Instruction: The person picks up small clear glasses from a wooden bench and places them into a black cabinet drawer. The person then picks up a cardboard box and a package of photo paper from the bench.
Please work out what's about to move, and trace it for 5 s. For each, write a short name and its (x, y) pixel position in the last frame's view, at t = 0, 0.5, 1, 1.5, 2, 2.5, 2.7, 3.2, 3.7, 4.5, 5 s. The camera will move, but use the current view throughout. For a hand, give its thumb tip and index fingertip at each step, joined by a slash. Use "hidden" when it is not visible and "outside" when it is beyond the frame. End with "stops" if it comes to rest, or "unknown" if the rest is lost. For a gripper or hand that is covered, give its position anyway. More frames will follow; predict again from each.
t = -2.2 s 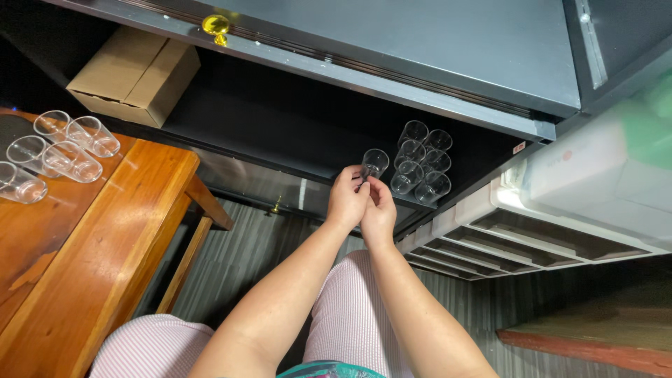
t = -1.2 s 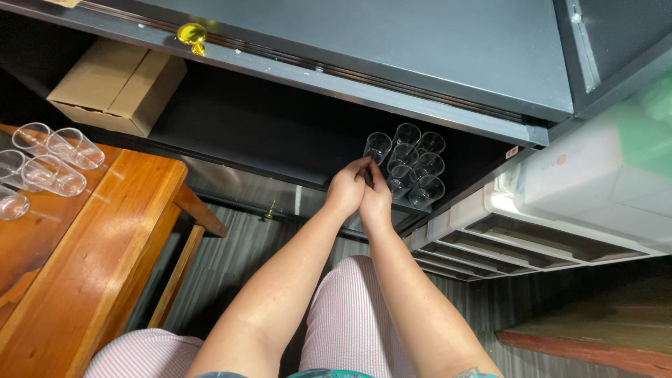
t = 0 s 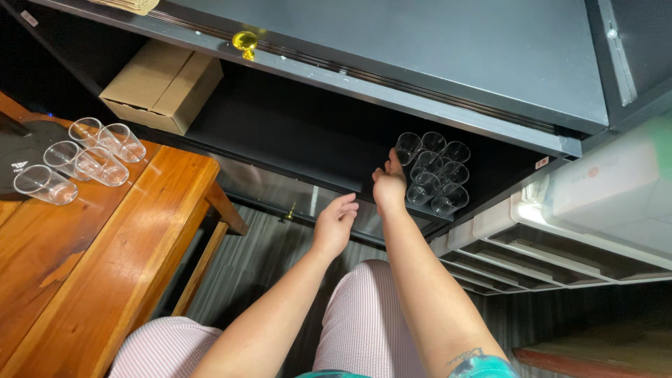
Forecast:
small clear glass: (102, 166) (102, 166) (102, 166) (102, 166) (102, 166) (100, 159) (102, 167) (181, 172) (342, 186) (393, 178) (399, 167)
left hand: (352, 214)/(355, 196) (311, 237)/(316, 230) (236, 258)/(235, 251) (136, 210)/(142, 209) (117, 179)/(94, 167) (125, 176)/(98, 161) (131, 182)/(102, 167) (203, 193)/(173, 171) (344, 207)/(331, 178) (390, 193)/(379, 175) (395, 187)/(386, 171)
right hand: (378, 171)/(393, 151) (301, 221)/(295, 212) (232, 247)/(220, 241) (163, 217)/(155, 208) (132, 180)/(141, 151) (127, 182)/(127, 146) (133, 184)/(130, 151) (205, 195)/(210, 163) (339, 208)/(359, 182) (383, 208)/(400, 190) (385, 198)/(397, 179)

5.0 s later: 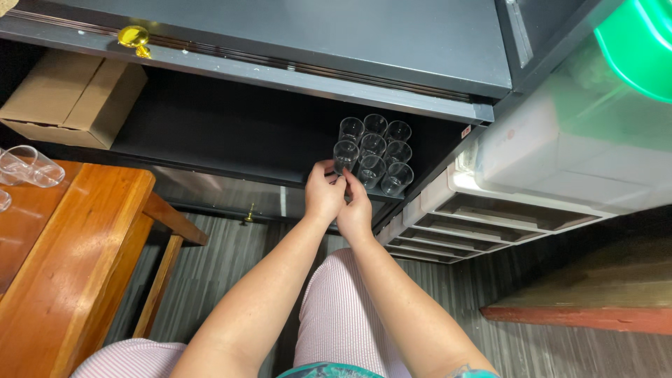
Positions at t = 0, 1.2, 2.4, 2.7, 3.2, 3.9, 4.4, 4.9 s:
small clear glass: (344, 158) (347, 147) stops
small clear glass: (2, 200) (2, 200) (2, 200) (2, 200) (2, 200) (2, 200) outside (26, 209)
left hand: (344, 178)/(334, 163) (345, 172)/(338, 155) (233, 251)/(220, 237) (184, 274)/(170, 255) (57, 284)/(37, 264) outside outside (15, 234)/outside
right hand: (337, 191)/(345, 169) (332, 190)/(349, 163) (224, 260)/(216, 238) (181, 277)/(167, 253) (58, 294)/(29, 268) outside outside (4, 246)/(5, 203)

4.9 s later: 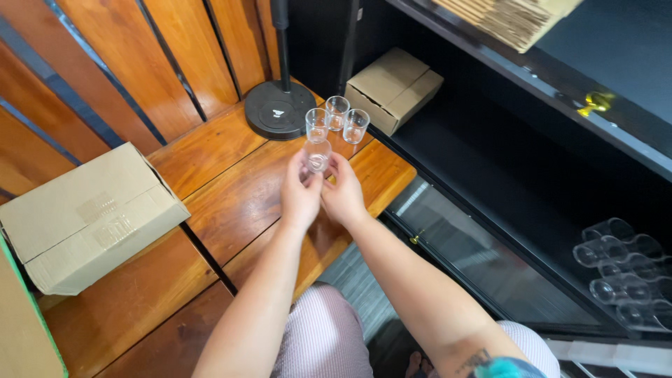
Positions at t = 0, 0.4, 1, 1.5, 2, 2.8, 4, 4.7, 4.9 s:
small clear glass: (317, 155) (413, 191) (541, 269) (582, 279) (595, 275) (603, 275) stops
left hand: (322, 174)/(303, 150) (413, 216)/(402, 186) (539, 290)/(529, 256) (584, 299)/(573, 267) (590, 299)/(576, 269) (589, 300)/(577, 268) (439, 312)/(429, 309) (429, 306)/(422, 315) (430, 305)/(426, 315)
right hand: (314, 179)/(329, 150) (406, 220)/(428, 195) (530, 286)/(556, 277) (561, 290)/(589, 287) (569, 293)/(587, 289) (570, 295)/(584, 285) (427, 313)/(428, 301) (422, 305)/(412, 309) (424, 302)/(421, 319)

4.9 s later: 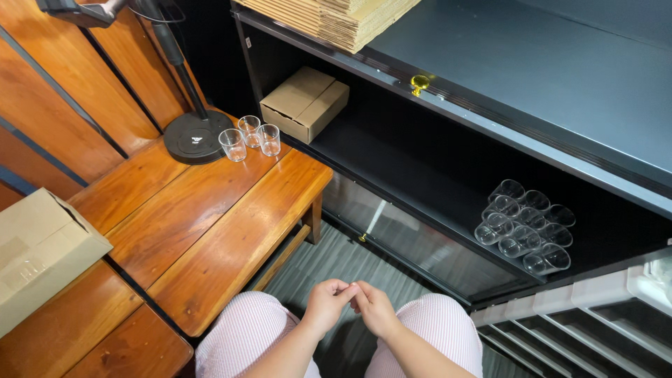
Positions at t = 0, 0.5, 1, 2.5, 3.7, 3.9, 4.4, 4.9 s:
left hand: (357, 287)/(355, 297) (353, 289)/(357, 296) (350, 295)/(352, 302) (346, 298)/(338, 296) (343, 291)/(343, 291) (337, 293)/(347, 287) (354, 283)/(348, 285) (341, 269)/(338, 270)
right hand: (352, 285)/(353, 303) (353, 286)/(354, 303) (351, 291)/(352, 303) (350, 299)/(348, 302) (352, 296)/(346, 288) (352, 296)/(348, 286) (355, 287)/(351, 285) (349, 292)/(350, 300)

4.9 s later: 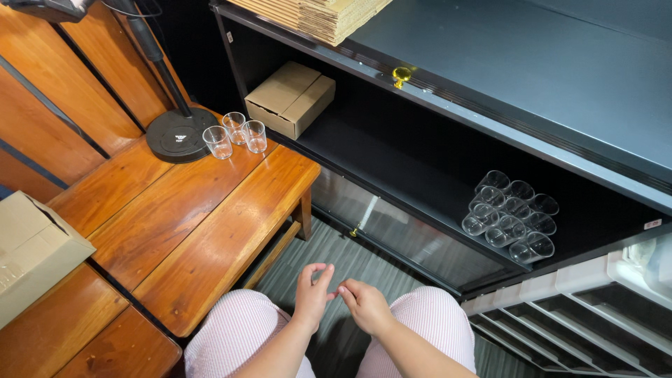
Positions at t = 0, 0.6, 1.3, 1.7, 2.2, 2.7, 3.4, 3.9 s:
small clear glass: (254, 136) (254, 136) (254, 136) (254, 136) (255, 137) (258, 141) (311, 169) (409, 205)
left hand: (331, 267)/(328, 268) (334, 267)/(332, 267) (266, 176)/(263, 174) (260, 162)/(252, 155) (257, 163)/(242, 142) (264, 169)/(247, 141) (315, 198)/(299, 166) (405, 228)/(398, 196)
right hand: (340, 289)/(341, 297) (340, 290)/(341, 299) (305, 225)/(304, 227) (286, 184)/(287, 180) (264, 156)/(274, 136) (263, 158)/(270, 141) (315, 185)/(327, 171) (408, 220)/(422, 211)

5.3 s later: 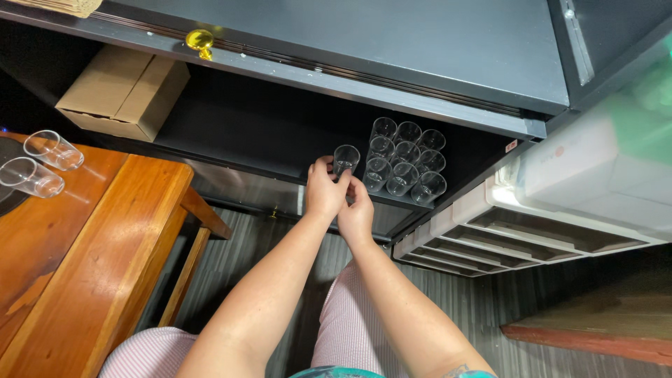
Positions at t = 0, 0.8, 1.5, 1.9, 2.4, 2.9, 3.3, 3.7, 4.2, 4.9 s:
small clear glass: (344, 161) (352, 149) stops
left hand: (350, 173)/(332, 160) (357, 161)/(340, 150) (358, 160)/(342, 150) (333, 170)/(320, 162) (246, 234)/(242, 228) (164, 258)/(156, 249) (105, 234)/(97, 223) (53, 201)/(44, 196) (50, 186)/(8, 177) (73, 185)/(32, 178)
right hand: (339, 190)/(345, 176) (336, 184)/(347, 162) (337, 186)/(342, 165) (316, 199)/(324, 171) (241, 263)/(237, 230) (160, 286)/(144, 250) (103, 259)/(81, 226) (86, 211)/(73, 182) (66, 199)/(68, 160) (73, 206)/(55, 165)

